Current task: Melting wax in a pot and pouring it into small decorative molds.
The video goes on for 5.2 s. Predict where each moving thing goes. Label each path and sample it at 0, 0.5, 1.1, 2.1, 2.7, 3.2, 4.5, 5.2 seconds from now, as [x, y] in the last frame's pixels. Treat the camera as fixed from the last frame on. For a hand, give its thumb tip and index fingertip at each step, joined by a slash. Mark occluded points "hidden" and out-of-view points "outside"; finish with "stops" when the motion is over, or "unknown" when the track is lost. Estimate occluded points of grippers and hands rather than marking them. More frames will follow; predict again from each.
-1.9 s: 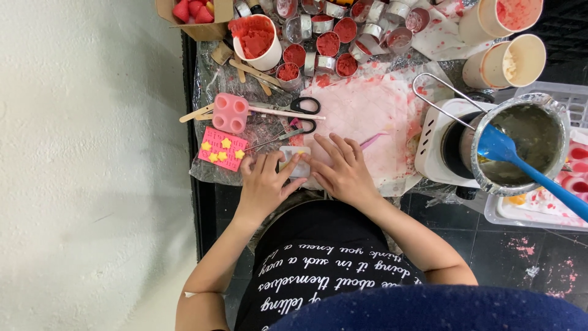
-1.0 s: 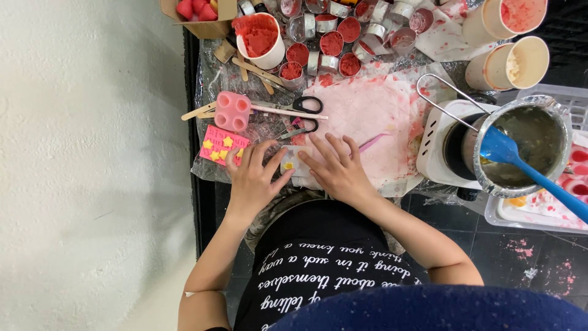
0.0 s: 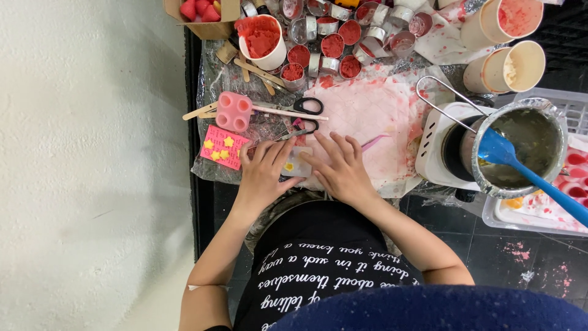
small white silicone mold: [296, 162] [296, 161] [302, 162] [322, 164] [322, 164] [326, 165] [330, 159] [330, 159]
yellow wax star: [302, 154] [302, 154] [308, 156] [323, 159] [317, 148] stops
left hand: [302, 180]/[292, 137] [302, 180]/[291, 135] [309, 178]/[297, 138] [328, 167]/[321, 145] [314, 152]/[313, 141] [318, 162]/[318, 141] [317, 157]/[313, 141] [315, 159]/[311, 148]
right hand: [317, 170]/[305, 154] [314, 175]/[302, 162] [338, 161]/[334, 146] [335, 165]/[326, 160] [338, 162]/[332, 154] [345, 158]/[336, 152] [383, 162]/[385, 157] [443, 171]/[443, 174]

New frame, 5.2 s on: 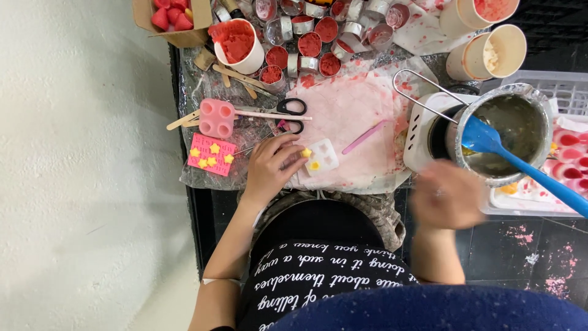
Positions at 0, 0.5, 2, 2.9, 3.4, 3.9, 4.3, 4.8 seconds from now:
yellow wax star: [306, 153] [305, 154] [311, 159] [311, 160] [311, 164] [298, 165] [191, 151] [197, 149]
left hand: [305, 160]/[299, 150] [304, 162]/[300, 150] [310, 167]/[299, 143] [311, 167]/[301, 145] [312, 169]/[305, 153] [303, 170]/[296, 155] [201, 152]/[182, 142] [215, 155]/[204, 142]
right hand: [430, 165]/[430, 169] [319, 158]/[320, 147] [317, 164]/[316, 154] [320, 166]/[316, 154] [319, 168]/[319, 158] [330, 156]/[326, 150] [338, 146]/[335, 141] [336, 147]/[333, 143]

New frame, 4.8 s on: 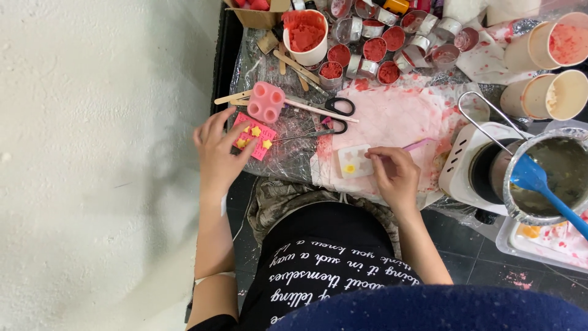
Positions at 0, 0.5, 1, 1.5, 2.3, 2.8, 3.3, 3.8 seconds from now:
small white silicone mold: [355, 162] [355, 162] [355, 162] [355, 162] [363, 163] [375, 161] stops
left hand: [254, 139]/[246, 125] [257, 138]/[251, 128] [257, 134]/[251, 130] [264, 143]/[261, 137] [354, 184]/[353, 148] [363, 177]/[369, 156] [367, 174]/[367, 156] [364, 172]/[366, 155]
right hand: [374, 155]/[373, 151] [372, 156]/[371, 152] [372, 156]/[371, 152] [379, 160]/[380, 153] [368, 172]/[366, 154] stops

